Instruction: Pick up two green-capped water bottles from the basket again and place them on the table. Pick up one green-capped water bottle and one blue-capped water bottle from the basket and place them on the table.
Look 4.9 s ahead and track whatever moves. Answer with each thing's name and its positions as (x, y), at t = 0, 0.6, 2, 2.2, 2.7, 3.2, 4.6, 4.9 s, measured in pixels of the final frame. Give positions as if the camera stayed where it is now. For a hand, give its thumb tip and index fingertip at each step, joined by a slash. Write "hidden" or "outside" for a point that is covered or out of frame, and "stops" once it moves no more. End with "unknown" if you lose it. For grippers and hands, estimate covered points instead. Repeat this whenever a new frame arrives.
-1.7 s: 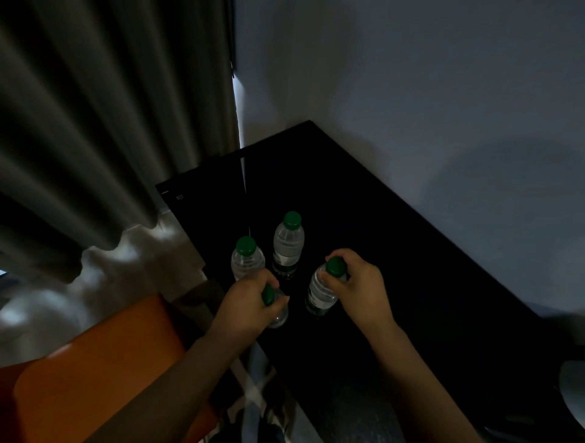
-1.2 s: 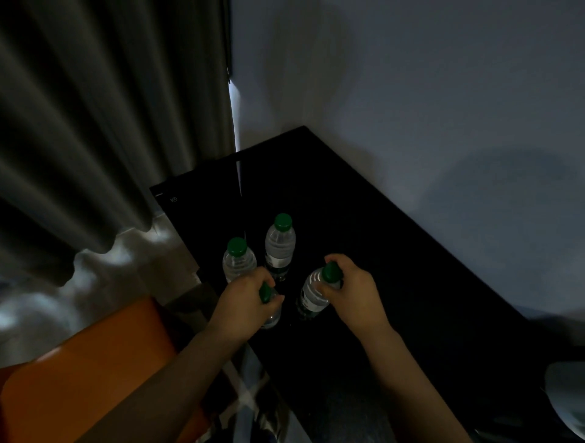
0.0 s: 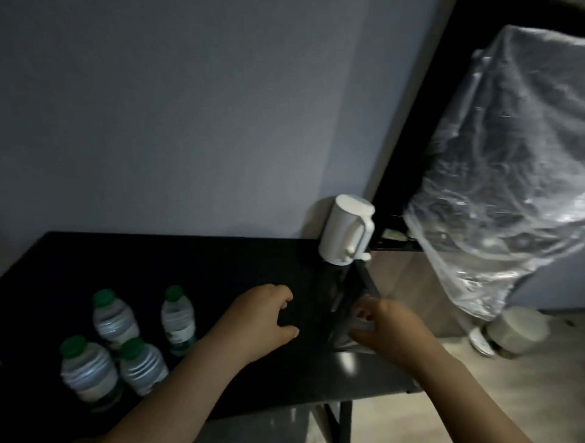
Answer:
left hand: (302, 324)/(300, 288) (573, 409)/(557, 375) outside outside outside outside outside outside
right hand: (349, 332)/(349, 311) outside outside outside outside outside outside outside

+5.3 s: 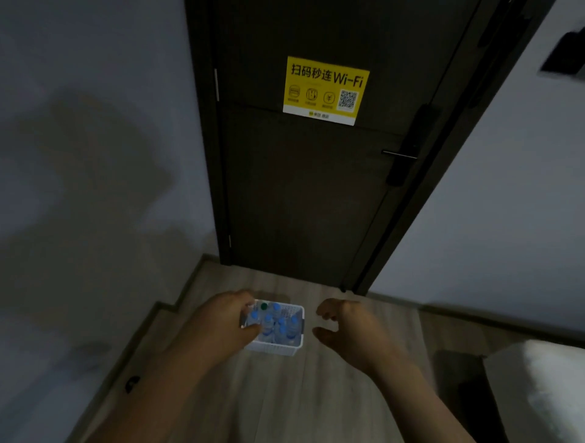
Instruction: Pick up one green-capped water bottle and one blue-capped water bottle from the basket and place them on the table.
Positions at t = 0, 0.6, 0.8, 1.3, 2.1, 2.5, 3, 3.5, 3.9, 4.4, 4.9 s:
left hand: (264, 325)/(260, 305) (261, 256)/(257, 250) (260, 258)/(256, 253) (268, 269)/(265, 267) (264, 302)/(263, 293) (264, 308)/(264, 297) (265, 310)/(265, 302) (267, 309)/(266, 305) (267, 307)/(266, 304) (267, 295)/(266, 291) (266, 286)/(264, 283)
right hand: (313, 328)/(312, 310) (294, 265)/(297, 256) (294, 262)/(297, 254) (296, 273)/(298, 266) (278, 303)/(278, 295) (276, 307)/(276, 298) (278, 312)/(278, 303) (276, 311)/(275, 303) (276, 308)/(275, 303) (280, 297)/(281, 292) (286, 288)/(285, 282)

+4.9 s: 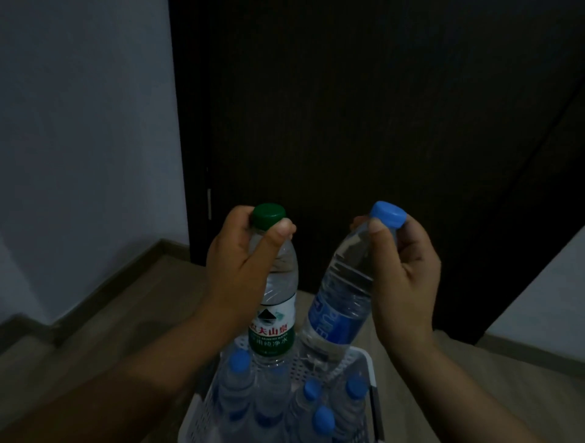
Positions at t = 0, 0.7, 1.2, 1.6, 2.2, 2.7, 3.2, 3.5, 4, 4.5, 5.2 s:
green-capped water bottle: (272, 290) (293, 127) hidden hidden hidden hidden hidden hidden hidden hidden hidden
blue-capped water bottle: (347, 290) (376, 105) hidden hidden hidden hidden hidden hidden hidden hidden hidden
left hand: (287, 219)/(280, 219) (317, 33)/(310, 57) unknown
right hand: (378, 224)/(371, 206) (396, 41)/(390, 28) unknown

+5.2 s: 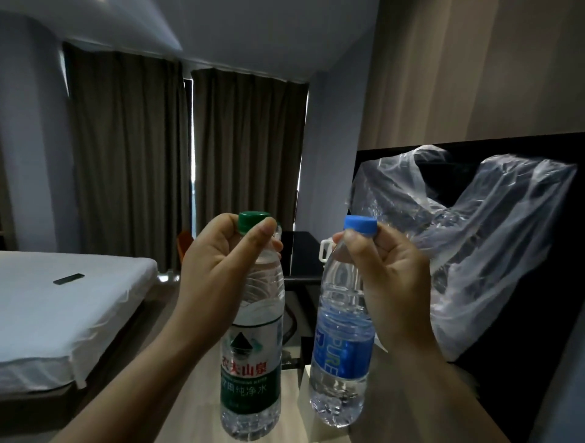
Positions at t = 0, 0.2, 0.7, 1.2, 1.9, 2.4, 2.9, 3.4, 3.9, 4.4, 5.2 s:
green-capped water bottle: (252, 327) (238, 300) (255, 264) (255, 259) (239, 241) (244, 229) (245, 227) (242, 224) (254, 225) (266, 234) (271, 241)
blue-capped water bottle: (345, 322) (315, 296) (305, 260) (297, 253) (269, 238) (268, 224) (266, 222) (258, 219) (267, 222) (279, 225) (279, 229)
left hand: (268, 225)/(269, 228) (246, 214)/(250, 218) (262, 210)/(262, 213) (263, 217)/(261, 219) (243, 208)/(242, 210) (250, 203)/(250, 203) (250, 203)/(250, 203) (246, 202)/(245, 203) (257, 206)/(257, 207) (268, 218)/(267, 216) (271, 225)/(271, 224)
right hand: (352, 232)/(342, 229) (312, 221)/(311, 220) (304, 216)/(302, 215) (292, 219)/(293, 216) (264, 211)/(264, 208) (265, 204)/(265, 200) (262, 204)/(262, 200) (254, 203)/(255, 201) (264, 208)/(264, 204) (276, 211)/(276, 208) (276, 215)/(277, 213)

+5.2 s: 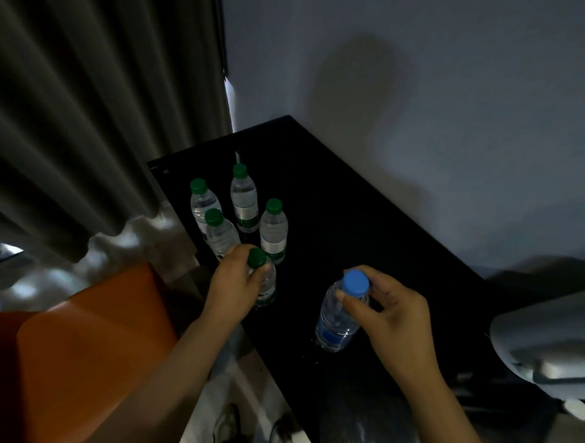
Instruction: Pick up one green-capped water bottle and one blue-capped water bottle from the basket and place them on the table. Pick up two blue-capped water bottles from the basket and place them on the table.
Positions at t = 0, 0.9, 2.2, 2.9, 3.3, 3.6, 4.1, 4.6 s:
green-capped water bottle: (263, 279) (274, 285) (279, 275) (264, 287) (264, 287) (264, 287) hidden hidden
blue-capped water bottle: (341, 312) (316, 287) (296, 263) (296, 263) (296, 263) (296, 263) hidden hidden
left hand: (264, 265)/(262, 255) (273, 272)/(264, 264) (275, 274)/(265, 264) (311, 345)/(328, 317) outside outside outside unknown
right hand: (341, 296)/(344, 272) (309, 270)/(311, 254) (319, 280)/(325, 264) (349, 372)/(360, 344) outside outside unknown

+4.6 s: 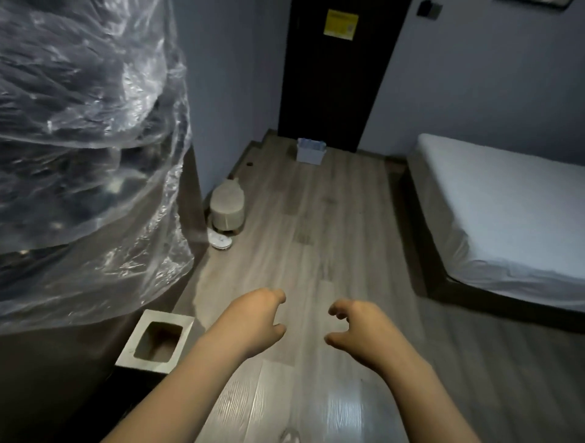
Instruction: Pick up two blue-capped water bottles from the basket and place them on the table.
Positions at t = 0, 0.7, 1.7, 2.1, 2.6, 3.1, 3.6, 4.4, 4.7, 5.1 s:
left hand: (286, 316)/(287, 291) (373, 186)/(369, 174) (347, 101)/(346, 96) (351, 85)/(349, 81) (345, 81)/(343, 78) (334, 71)/(333, 69) (334, 68)/(333, 66) (325, 67)/(325, 68) (321, 70)/(320, 71) (319, 79)/(318, 79)
right hand: (325, 334)/(327, 306) (396, 190)/(398, 177) (359, 105)/(360, 100) (361, 93)/(362, 89) (353, 89)/(354, 85) (342, 80)/(344, 78) (343, 72)/(344, 70) (336, 73)/(336, 72) (332, 73)/(332, 73) (331, 81)/(330, 82)

